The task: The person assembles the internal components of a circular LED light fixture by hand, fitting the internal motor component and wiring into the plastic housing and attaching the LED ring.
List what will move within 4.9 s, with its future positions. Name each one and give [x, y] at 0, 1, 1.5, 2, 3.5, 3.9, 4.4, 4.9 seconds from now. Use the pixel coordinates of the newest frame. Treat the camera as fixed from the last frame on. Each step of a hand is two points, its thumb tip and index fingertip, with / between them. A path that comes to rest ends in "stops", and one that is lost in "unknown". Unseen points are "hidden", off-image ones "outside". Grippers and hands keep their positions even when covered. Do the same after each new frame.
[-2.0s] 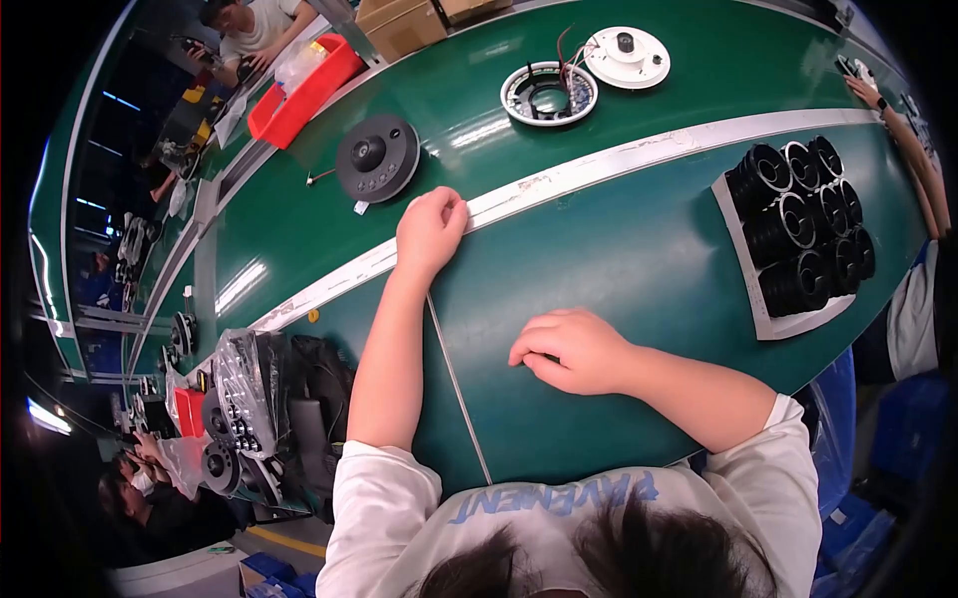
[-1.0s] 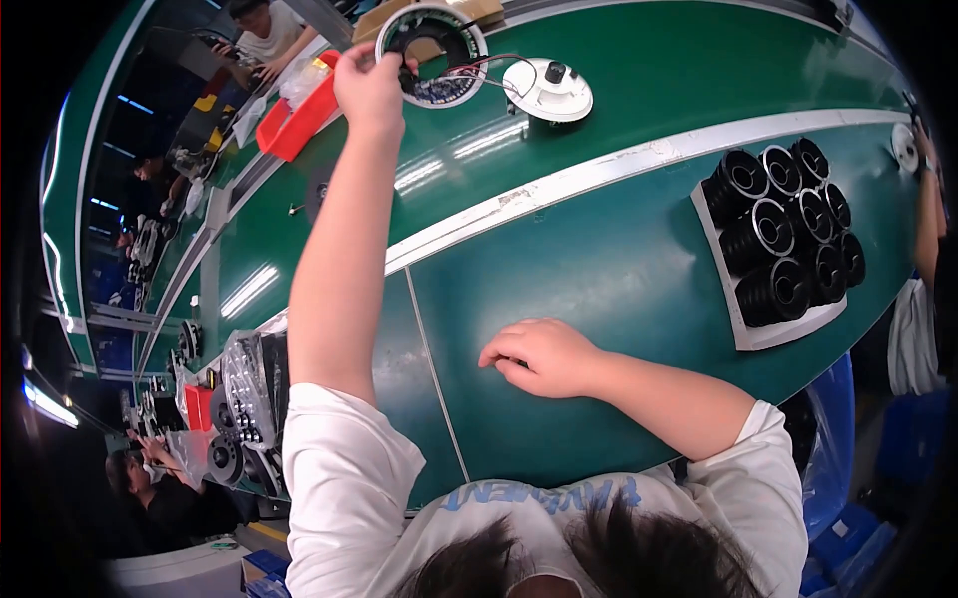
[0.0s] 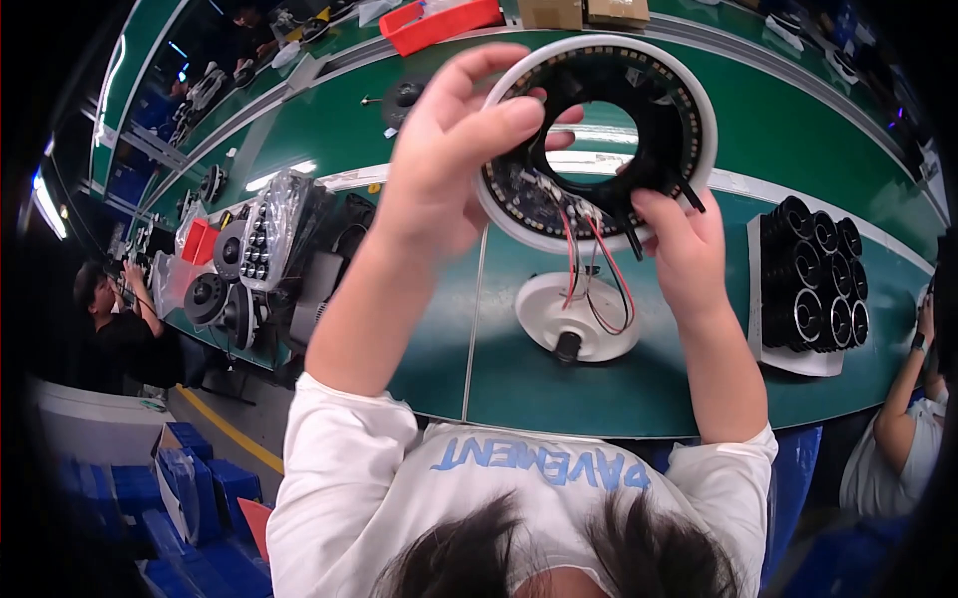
round LED ring housing, dark with white rim: [596, 144] [558, 122] [561, 135] [562, 142] [496, 185] [485, 191] [470, 190] [480, 201]
white round plate with motor, lens and wires: [578, 315] [548, 318] [551, 314] [545, 310] [543, 331] [578, 318] [581, 328] [573, 329]
left hand: [541, 104]/[535, 56] [556, 202]/[539, 150] [554, 232]/[539, 161] [556, 236]/[542, 171] [510, 239]/[479, 201] [510, 262]/[469, 215] [502, 260]/[469, 221] [509, 273]/[470, 220]
right hand: [637, 194]/[629, 168] [575, 231]/[546, 219] [539, 306]/[531, 248] [543, 352]/[524, 236] [541, 288]/[538, 286] [566, 274]/[551, 256] [558, 279]/[539, 258] [550, 282]/[549, 263]

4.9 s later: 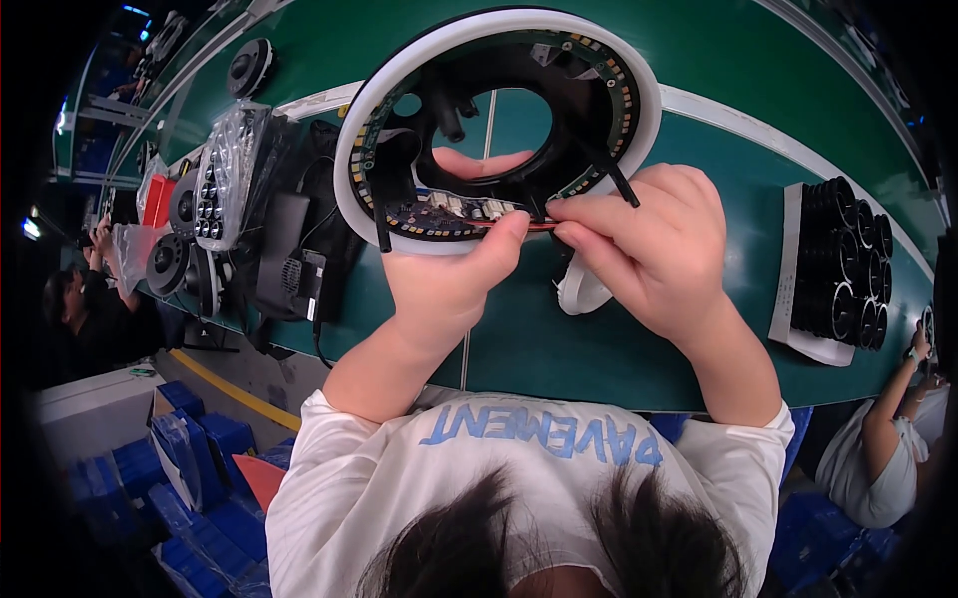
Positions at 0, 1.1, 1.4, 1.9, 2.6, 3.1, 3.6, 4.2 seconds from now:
round LED ring housing, dark with white rim: [495, 132] [455, 123] [479, 134] [495, 145] [536, 172] [533, 165] [546, 160] [564, 187]
white round plate with motor, lens and wires: [587, 281] [579, 232] [589, 243] [591, 253] [613, 296] [599, 303] [577, 301] [694, 285]
black plastic lens cup: hidden hidden hidden [870, 270] [748, 215] [540, 164] [546, 161] [565, 187]
left hand: [523, 225]/[469, 151] [460, 190]/[432, 129] [482, 209]/[455, 133] [487, 219]/[461, 141] [540, 257]/[503, 159] [555, 245]/[529, 151] [553, 241]/[524, 153] [565, 286]/[539, 186]
right hand: [573, 236]/[575, 214] [699, 217]/[708, 173] [874, 253]/[899, 233] [851, 280]/[880, 241] [721, 291]/[750, 146] [593, 221]/[564, 188] [626, 302]/[581, 279] [664, 292]/[626, 258]

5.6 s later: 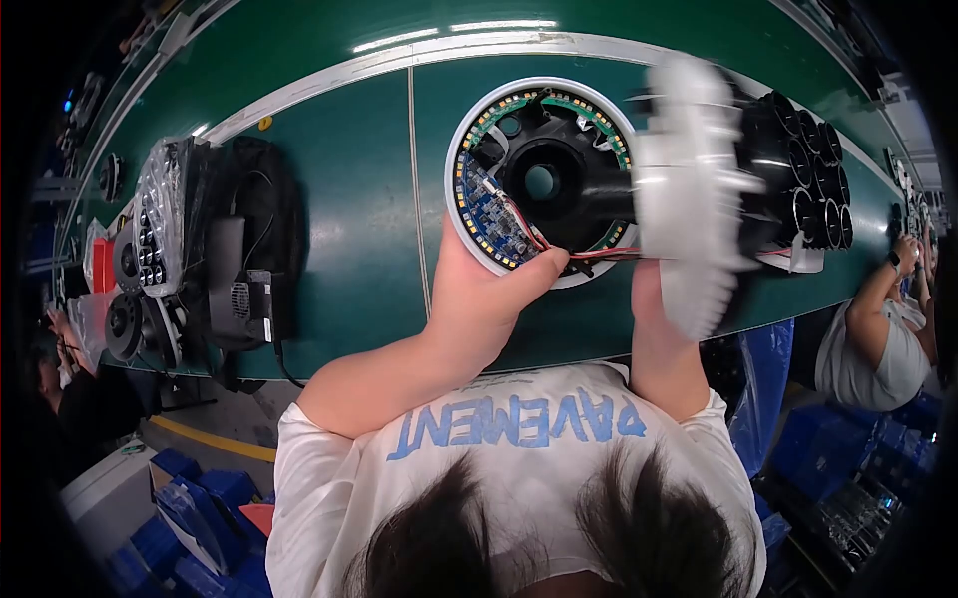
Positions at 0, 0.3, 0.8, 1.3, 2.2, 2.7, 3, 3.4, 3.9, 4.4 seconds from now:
round LED ring housing, dark with white rim: [543, 179] [498, 180] [493, 183] [548, 183] [544, 183] [569, 186] [564, 187] [561, 193] [526, 165] [701, 228]
white round plate with motor, lens and wires: [692, 197] [595, 180] [597, 193] [672, 225] [635, 230] [652, 224] [649, 212] [650, 214] [551, 255] [594, 220]
left hand: [562, 259]/[517, 177] [573, 257]/[532, 180] [564, 266]/[534, 185] [577, 272]/[510, 188] [597, 301]/[521, 177] [596, 327]/[553, 171] [593, 329]/[553, 171] [586, 329]/[547, 173] [547, 245]/[535, 180] [467, 199]/[554, 179]
right hand: [710, 240]/[700, 185] [643, 220]/[679, 232] [624, 212]/[669, 128] [694, 278]/[665, 186] [671, 261]/[698, 148] [691, 266]/[708, 155] [704, 257]/[719, 158] [727, 248]/[703, 152] [603, 308]/[603, 180] unknown

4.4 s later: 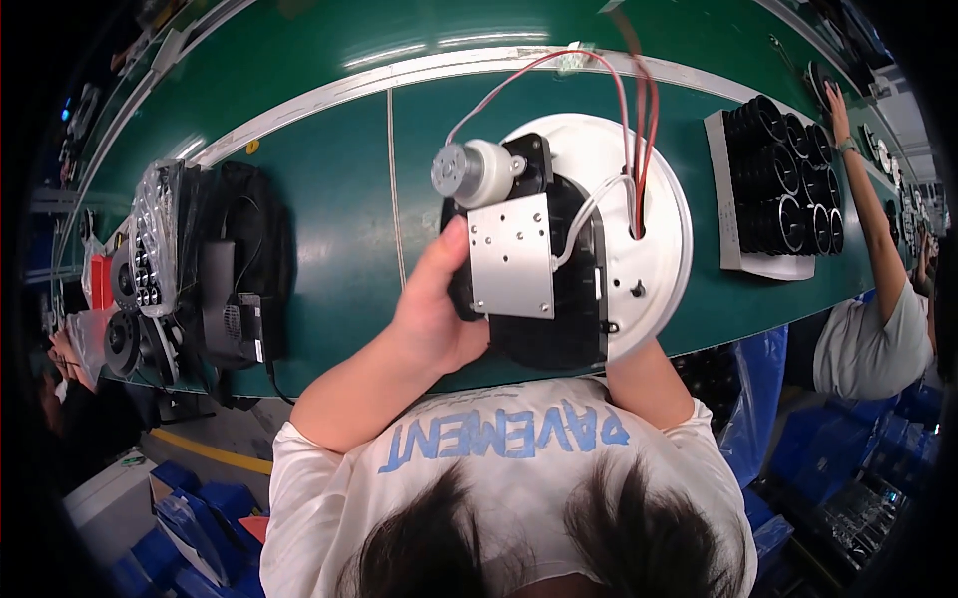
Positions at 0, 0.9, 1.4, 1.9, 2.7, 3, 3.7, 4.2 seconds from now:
round LED ring housing, dark with white rim: [677, 247] [692, 255] [665, 244] [661, 250] [664, 271] [606, 152] [537, 134] [405, 255]
white round plate with motor, lens and wires: [566, 242] [577, 259] [554, 249] [561, 249] [563, 265] [550, 240] [553, 242] [510, 260]
left hand: [437, 227]/[526, 201] [464, 287]/[518, 233] [433, 240]/[508, 217] [455, 242]/[504, 208] [483, 259]/[512, 214] [471, 237]/[497, 196] [490, 268]/[489, 184] [457, 447]/[419, 134]

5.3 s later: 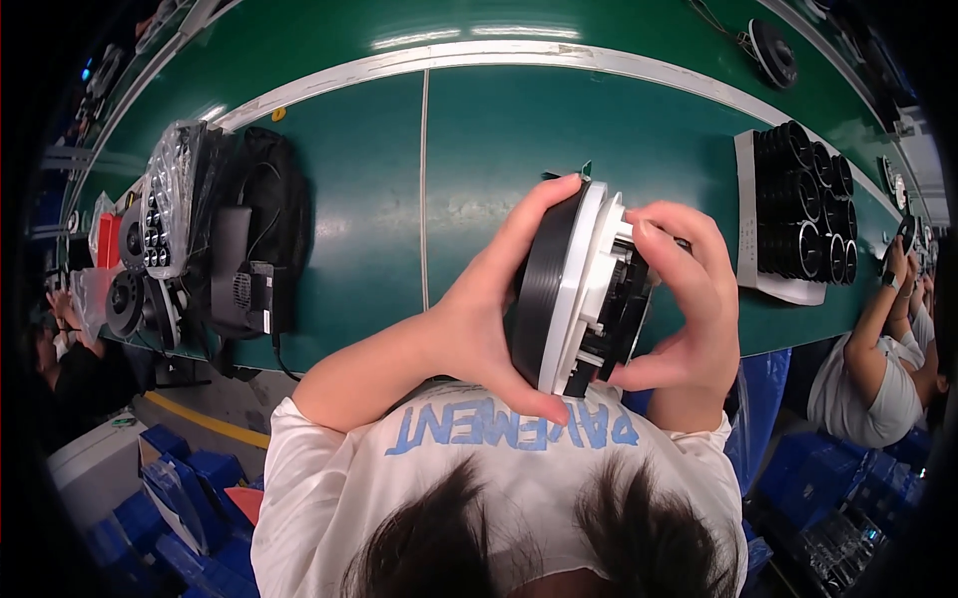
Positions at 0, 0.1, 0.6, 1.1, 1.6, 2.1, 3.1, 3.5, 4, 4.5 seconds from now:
round LED ring housing, dark with white rim: [554, 284] [556, 286] [553, 288] [557, 293] [566, 293] [566, 290] [488, 206] [507, 173] [568, 101] outside
white round plate with motor, lens and wires: [614, 296] [615, 298] [606, 299] [609, 305] [620, 302] [616, 295] [577, 210] [585, 186] [470, 74] outside
left hand: [557, 431]/[572, 184] [559, 428]/[569, 183] [561, 423]/[575, 188] [559, 431]/[570, 202] [569, 427]/[588, 202] [568, 417]/[582, 181] [523, 249]/[554, 193] [515, 218]/[536, 179] [368, 105]/[419, 93] outside/[286, 5]
right hand: [592, 367]/[627, 233] [594, 366]/[624, 238] [598, 365]/[617, 236] [599, 370]/[620, 251] [601, 361]/[625, 240] [599, 355]/[620, 224] [639, 160]/[592, 164] [632, 149]/[595, 156] [634, 120]/[582, 120] [593, 147]/[569, 138]

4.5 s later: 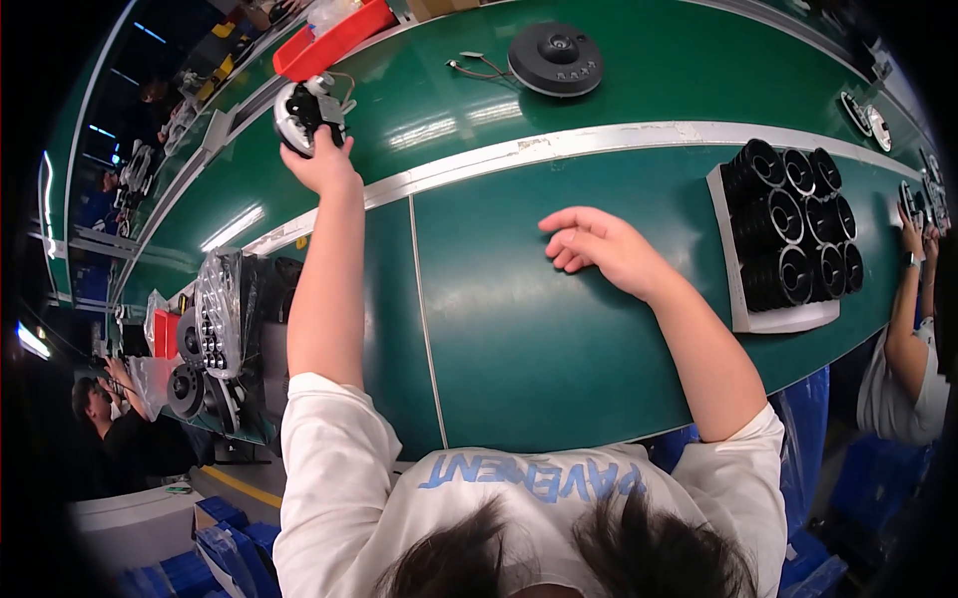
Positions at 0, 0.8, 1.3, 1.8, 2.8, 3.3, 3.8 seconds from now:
round LED ring housing, dark with white rim: [287, 120] [351, 117] [329, 122] stops
white round plate with motor, lens and wires: [313, 117] [385, 120] [351, 135] [311, 154] stops
left hand: [327, 126]/[288, 138] [394, 148]/[365, 117] [406, 140]/[387, 111] [453, 160]/[457, 152] stops
right hand: [563, 235]/[545, 228] [572, 253]/[557, 247] [569, 257]/[555, 250] stops

